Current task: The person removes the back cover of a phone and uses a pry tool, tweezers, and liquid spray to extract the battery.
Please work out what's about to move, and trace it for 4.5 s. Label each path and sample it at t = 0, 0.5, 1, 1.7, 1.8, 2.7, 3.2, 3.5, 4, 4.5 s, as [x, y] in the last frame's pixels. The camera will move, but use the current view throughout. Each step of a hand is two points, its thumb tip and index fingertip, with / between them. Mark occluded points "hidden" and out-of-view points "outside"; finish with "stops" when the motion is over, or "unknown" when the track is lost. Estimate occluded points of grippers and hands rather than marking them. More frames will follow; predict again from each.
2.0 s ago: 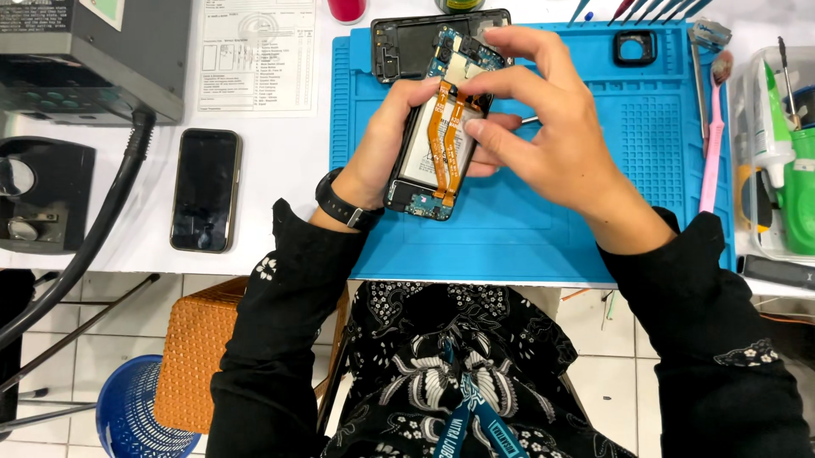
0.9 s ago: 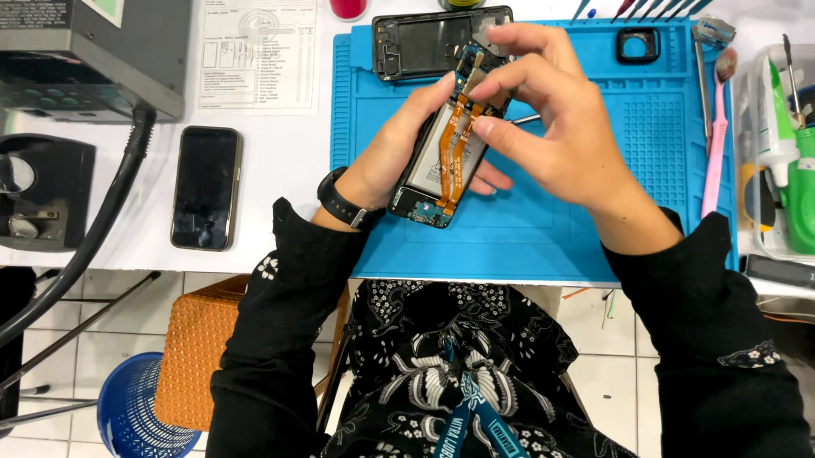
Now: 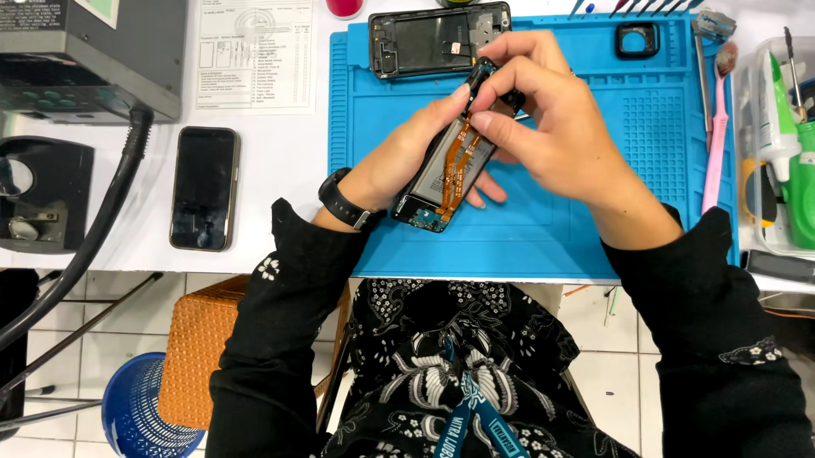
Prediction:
opened phone with battery and orange flex cables: [453, 145] [454, 139] [449, 132] [445, 133] [445, 129] [453, 120] [458, 128] stops
left hand: [466, 86]/[509, 147] [455, 80]/[515, 126] [453, 76]/[508, 87] [450, 77]/[471, 92] [442, 74]/[477, 93] [468, 129]/[482, 72] [463, 131]/[486, 82] [464, 119]/[481, 85] [486, 129]/[479, 75] [491, 139]/[478, 73]
right hand: [479, 116]/[480, 109] [486, 111]/[488, 107] [477, 118]/[468, 90] [472, 129]/[460, 108] [471, 128]/[459, 103] [487, 104]/[477, 87] [489, 99]/[482, 95] [488, 103]/[481, 102] [511, 95]/[494, 71] [483, 115]/[486, 93]

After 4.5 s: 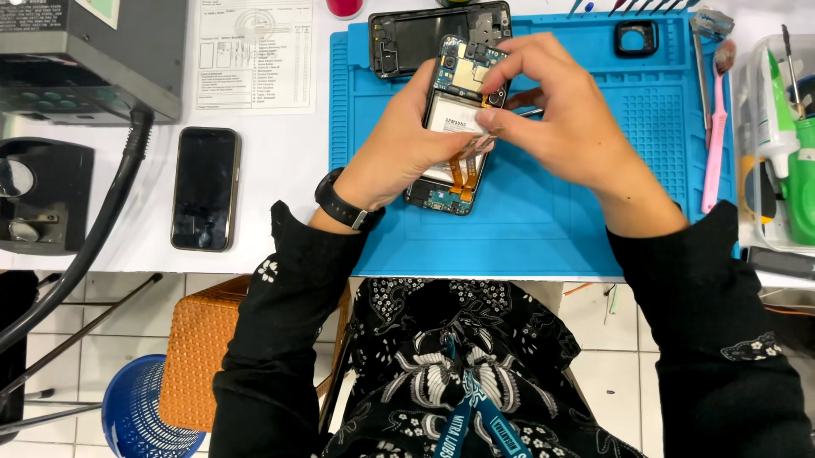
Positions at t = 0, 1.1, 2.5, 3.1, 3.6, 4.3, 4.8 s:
opened phone with battery and orange flex cables: [457, 126] [456, 118] [483, 190] [495, 170] [492, 172] stops
small flat metal pry pick: hidden hidden [587, 127] [600, 98] [596, 94] [499, 195] [494, 198]
left hand: [492, 137]/[478, 73] [493, 132]/[471, 66] [505, 185]/[541, 140] [526, 169]/[548, 108] [508, 202]/[531, 116] [465, 207]/[488, 141] [466, 208]/[487, 140]
right hand: [484, 114]/[486, 92] [492, 97]/[506, 97] [586, 137]/[599, 128] [598, 100]/[600, 90] [597, 99]/[598, 71] [512, 194]/[509, 189] [506, 197]/[506, 197]

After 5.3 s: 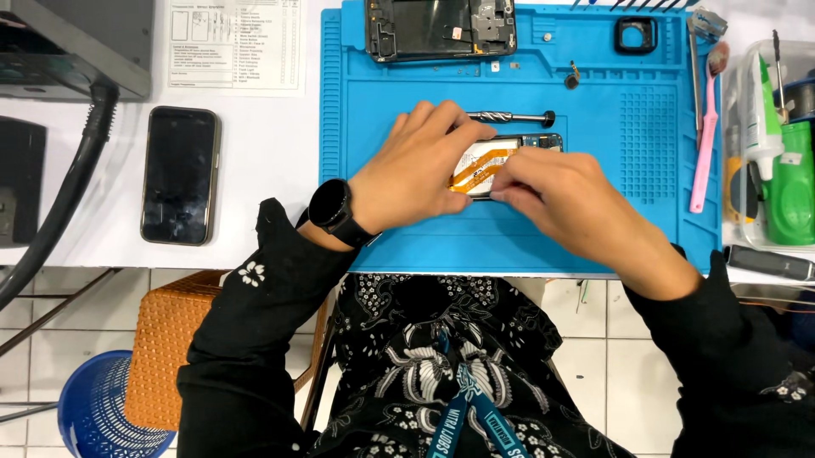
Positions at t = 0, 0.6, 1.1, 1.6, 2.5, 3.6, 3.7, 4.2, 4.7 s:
opened phone with battery and orange flex cables: [488, 168] [508, 171] [502, 128] [457, 139] [470, 171] stops
small flat metal pry pick: [553, 173] [627, 145] [623, 152] [598, 162] [520, 190] hidden hidden [481, 207] [482, 209]
left hand: [463, 199]/[491, 134] [511, 179]/[500, 150] [477, 142]/[469, 124] [450, 166]/[413, 115] [436, 211]/[417, 128] [445, 209]/[431, 137] [446, 211]/[433, 139] [452, 210]/[449, 141] [454, 209]/[451, 144]
right hand: [501, 193]/[505, 194] [638, 144]/[654, 145] [629, 149]/[647, 146] [603, 163]/[604, 144] [526, 188]/[530, 184] [495, 198]/[493, 199] [495, 203]/[498, 206] [485, 203]/[508, 227] [481, 225]/[493, 229]

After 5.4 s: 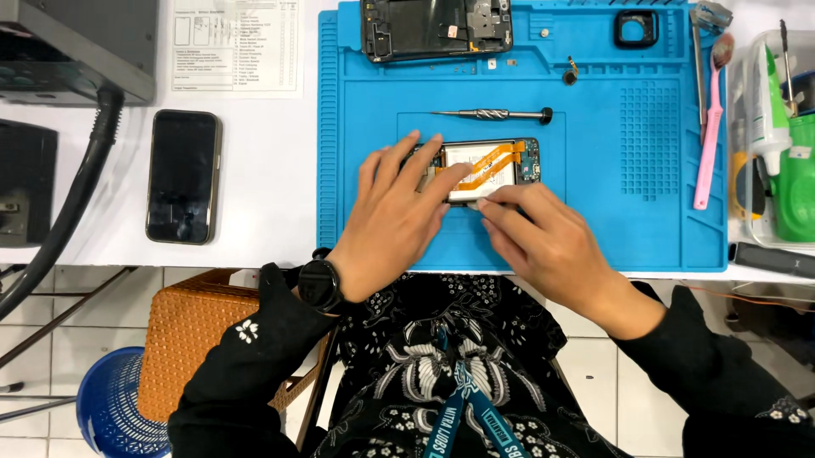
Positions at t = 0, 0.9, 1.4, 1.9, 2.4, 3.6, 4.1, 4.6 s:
green spray can: hidden hidden hidden [736, 166] [596, 269] [624, 249] [711, 117] [708, 123]
left hand: [439, 201]/[466, 172] [449, 209]/[465, 206] [445, 209]/[466, 209] [448, 210]/[467, 212] [446, 210]/[469, 210] [444, 207]/[468, 210] [445, 207]/[467, 208] [447, 205]/[464, 205]

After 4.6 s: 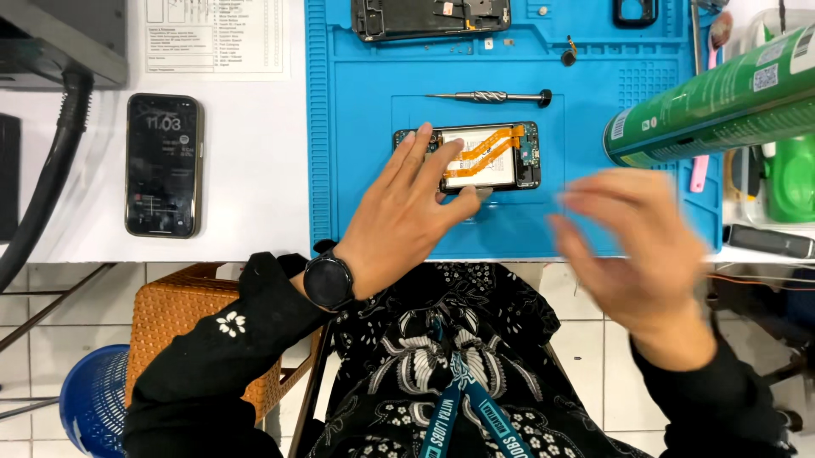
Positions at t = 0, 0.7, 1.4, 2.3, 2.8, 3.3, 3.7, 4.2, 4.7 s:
small flat metal pry pick: [484, 192] [471, 189] [455, 190] [458, 198] stops
left hand: [445, 195]/[464, 193] [433, 192]/[448, 130] [435, 193]/[443, 130] [441, 199]/[441, 135] stops
right hand: [593, 205]/[595, 195] [475, 191]/[481, 196] [462, 191]/[473, 208] [448, 210]/[465, 212] [455, 219]/[461, 211] stops

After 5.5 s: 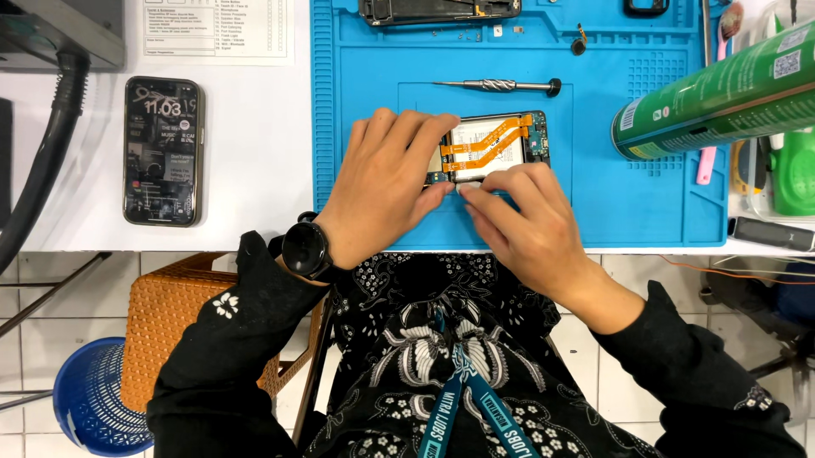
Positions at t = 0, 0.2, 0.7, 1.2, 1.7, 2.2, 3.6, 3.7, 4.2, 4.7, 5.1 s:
small flat metal pry pick: [466, 187] [467, 181] [503, 171] [501, 180] [499, 183] [501, 185] stops
left hand: [448, 186]/[452, 127] [448, 186]/[450, 127] [447, 184]/[456, 125] [467, 182]/[486, 120] [472, 180]/[488, 119] stops
right hand: [473, 199]/[468, 192] [481, 180]/[471, 179] [514, 175]/[506, 169] [511, 179]/[516, 187] [505, 182]/[521, 201] [499, 193]/[516, 203] [502, 208]/[502, 193] stops

